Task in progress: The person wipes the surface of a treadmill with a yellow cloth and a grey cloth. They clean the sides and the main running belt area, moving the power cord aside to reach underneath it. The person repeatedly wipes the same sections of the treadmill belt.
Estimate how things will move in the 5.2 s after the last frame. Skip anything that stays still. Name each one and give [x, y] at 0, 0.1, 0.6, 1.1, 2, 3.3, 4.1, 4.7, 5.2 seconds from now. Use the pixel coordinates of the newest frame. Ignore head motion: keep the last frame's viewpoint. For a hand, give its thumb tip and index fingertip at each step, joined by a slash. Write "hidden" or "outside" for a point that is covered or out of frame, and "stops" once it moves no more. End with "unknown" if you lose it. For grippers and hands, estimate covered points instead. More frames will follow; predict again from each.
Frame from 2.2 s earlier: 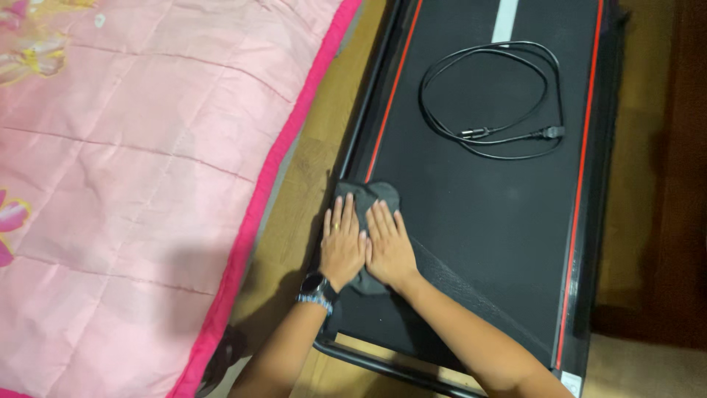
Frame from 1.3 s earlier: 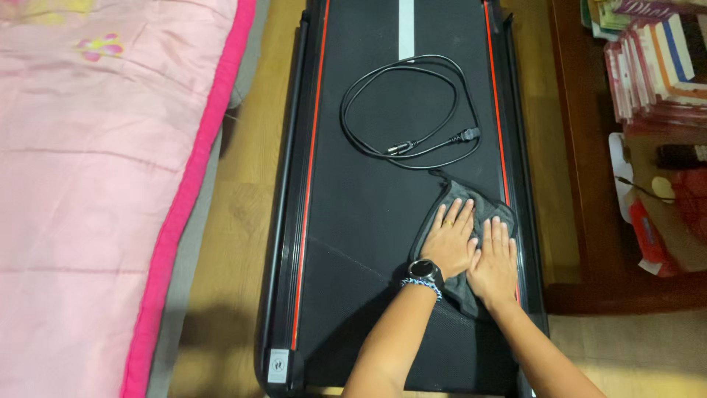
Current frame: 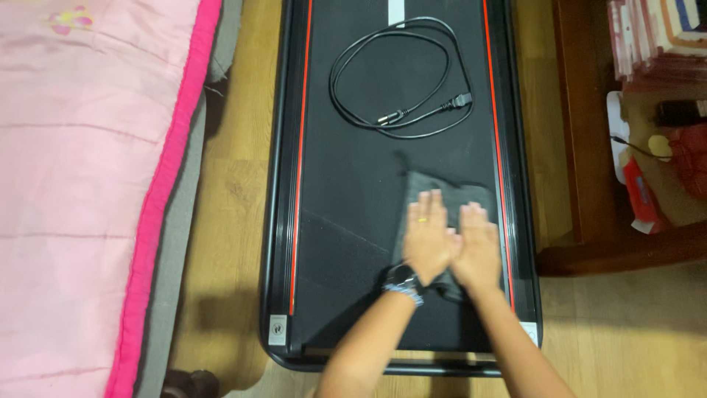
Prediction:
grey cloth with yellow underside: [446, 234] [466, 230] [410, 198] [321, 260] [417, 323] stops
left hand: [455, 232]/[439, 200] [472, 227]/[462, 197] [413, 196]/[398, 165] [323, 256]/[304, 230] [343, 183]/[341, 162] [304, 173]/[294, 173] [301, 197]/[289, 197] [300, 239]/[287, 239] [303, 269]/[284, 273]
right hand: [453, 233]/[468, 207] [475, 231]/[490, 207] [410, 194]/[428, 167] [323, 256]/[325, 226] [493, 175]/[507, 152] [475, 168]/[487, 171] [480, 188]/[493, 195] [482, 226]/[501, 235] [487, 258]/[503, 264]

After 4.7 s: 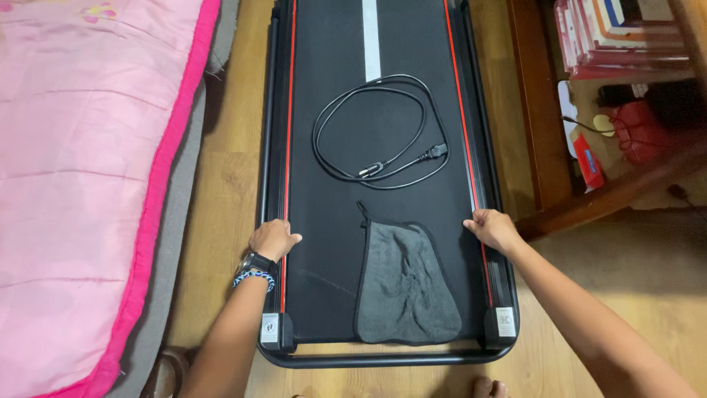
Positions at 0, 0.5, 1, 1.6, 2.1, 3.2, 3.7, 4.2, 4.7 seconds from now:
black treadmill belt with white stripe: [380, 168] [381, 168] [377, 170] [379, 174] [376, 181] [381, 181] [383, 188] [385, 186] [381, 178]
left hand: [299, 237]/[288, 237] [301, 263]/[285, 268] [287, 168]/[287, 169] [301, 166]/[292, 166] [299, 171]/[288, 172] [304, 163]/[292, 163] [307, 156]/[296, 156] [306, 161]/[297, 163] [303, 183]/[293, 184]
right hand: [466, 223]/[483, 231] [472, 252]/[488, 258] [463, 167]/[461, 165] [454, 163]/[467, 169] [454, 178]/[468, 169] [467, 145]/[467, 150] [458, 149]/[466, 147] [458, 159]/[467, 162] [460, 179]/[471, 185]

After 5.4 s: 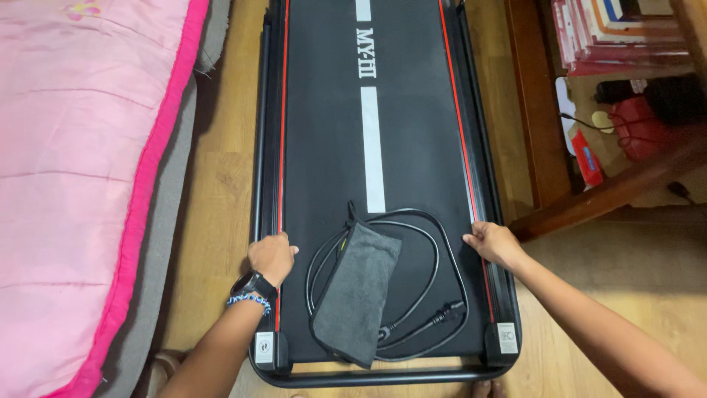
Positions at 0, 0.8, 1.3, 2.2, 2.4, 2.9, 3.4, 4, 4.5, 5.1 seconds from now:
grey cloth with yellow underside: [357, 294] [357, 294] [357, 294] [357, 294] [357, 294] [362, 396] [356, 285] [369, 243] stops
black power cord: [388, 284] [388, 284] [388, 284] [388, 284] [388, 284] [392, 365] [380, 296] [387, 230] stops
black treadmill belt with white stripe: [377, 177] [379, 189] [383, 193] [375, 194] [374, 198] [377, 195] [377, 195] [377, 195] [387, 191] [386, 189]
left hand: [296, 248]/[284, 248] [299, 166]/[289, 166] [301, 174]/[293, 173] [294, 228]/[282, 231] [292, 247]/[280, 249] [383, 367]/[359, 337] [365, 240]/[366, 229] [364, 180]/[344, 146] [313, 146]/[294, 143] [305, 160]/[295, 159]
right hand: [464, 238]/[480, 242] [452, 159]/[464, 163] [457, 164]/[468, 170] [458, 216]/[473, 223] [458, 234]/[475, 241] [427, 352]/[451, 326] [425, 237]/[432, 231] [425, 149]/[442, 140] [465, 143]/[468, 136] [463, 156]/[471, 157]

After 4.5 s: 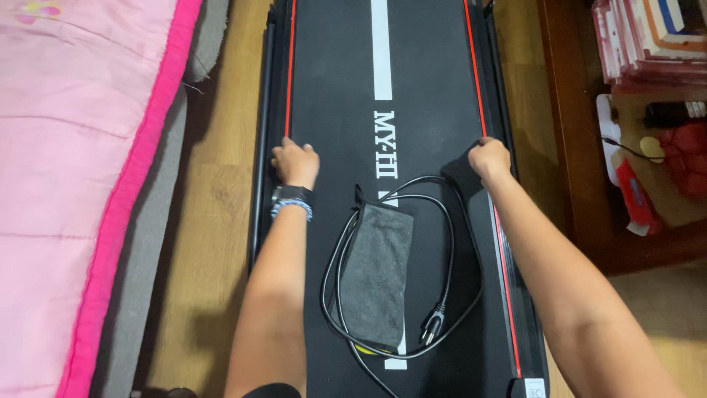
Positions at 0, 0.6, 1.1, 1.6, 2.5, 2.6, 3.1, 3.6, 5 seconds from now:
grey cloth with yellow underside: [376, 276] [376, 276] [376, 276] [376, 276] [367, 367] [376, 367] [450, 235] [448, 229] [339, 233]
black power cord: [402, 271] [402, 271] [402, 271] [402, 271] [399, 365] [401, 369] [399, 364] stops
black treadmill belt with white stripe: [389, 197] [389, 197] [384, 203] [376, 207] [383, 219] stops
left hand: [308, 148]/[286, 144] [298, 165]/[288, 163] [295, 185]/[284, 185] [287, 226]/[273, 226] [371, 324]/[376, 320] [392, 334]/[389, 325] [409, 235]/[406, 233] [393, 170]/[385, 170] [359, 225]/[338, 199]
right hand: [479, 149]/[481, 140] [475, 163]/[484, 164] [476, 183]/[483, 188] [471, 219]/[480, 224] [453, 319]/[451, 295] [440, 345]/[434, 291] [494, 228]/[484, 220] [527, 136]/[541, 149] [354, 223]/[354, 192]

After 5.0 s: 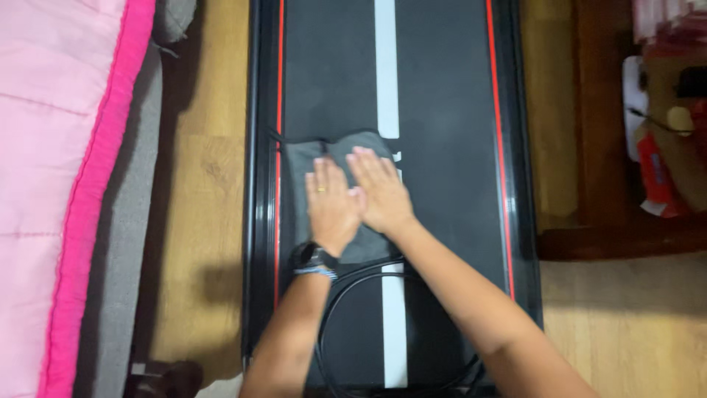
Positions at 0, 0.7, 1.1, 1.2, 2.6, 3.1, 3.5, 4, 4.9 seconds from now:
grey cloth with yellow underside: [337, 199] [458, 202] [334, 186] [322, 185] [379, 151] [314, 151] [439, 148] [450, 145] [312, 160]
left hand: [358, 190]/[336, 161] [465, 192]/[460, 157] [335, 174]/[321, 145] [322, 175]/[308, 147] [384, 142]/[370, 109] [316, 138]/[297, 111] [450, 135]/[435, 102] [452, 135]/[445, 102] [313, 158]/[300, 129]
right hand: [353, 188]/[353, 154] [463, 193]/[484, 162] [334, 173]/[343, 138] [324, 175]/[327, 140] [378, 140]/[396, 108] [319, 138]/[320, 105] [448, 137]/[459, 104] [456, 136]/[477, 106] [316, 153]/[308, 120]

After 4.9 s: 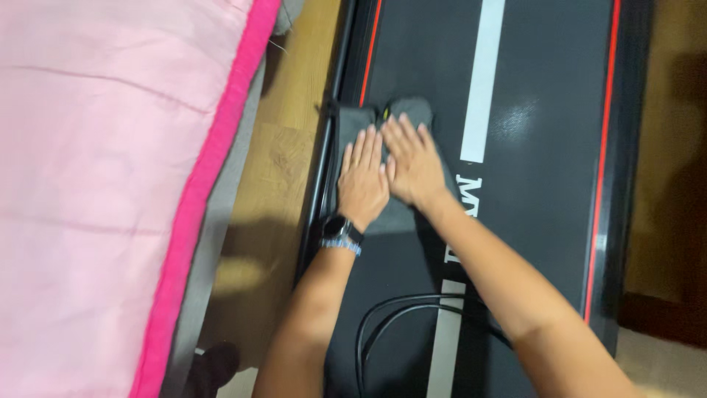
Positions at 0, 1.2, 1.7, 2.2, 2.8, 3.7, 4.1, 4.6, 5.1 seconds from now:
grey cloth with yellow underside: [381, 166] [463, 223] [463, 223] [463, 223] [463, 223] [463, 223] [455, 364] [411, 209] [408, 196]
left hand: [385, 165]/[377, 133] [365, 159]/[354, 140] [360, 134]/[350, 136] [360, 148]/[352, 149] [352, 177]/[342, 179] [339, 283]/[326, 281] [433, 352]/[433, 320] [393, 178]/[399, 142] [420, 177]/[400, 144]
right hand: [389, 161]/[386, 126] [578, 173]/[586, 164] [566, 159]/[574, 164] [568, 173]/[576, 189] [559, 200]/[570, 215] [545, 305]/[558, 310] [466, 362]/[462, 323] [423, 180]/[428, 144] [420, 180]/[424, 150]

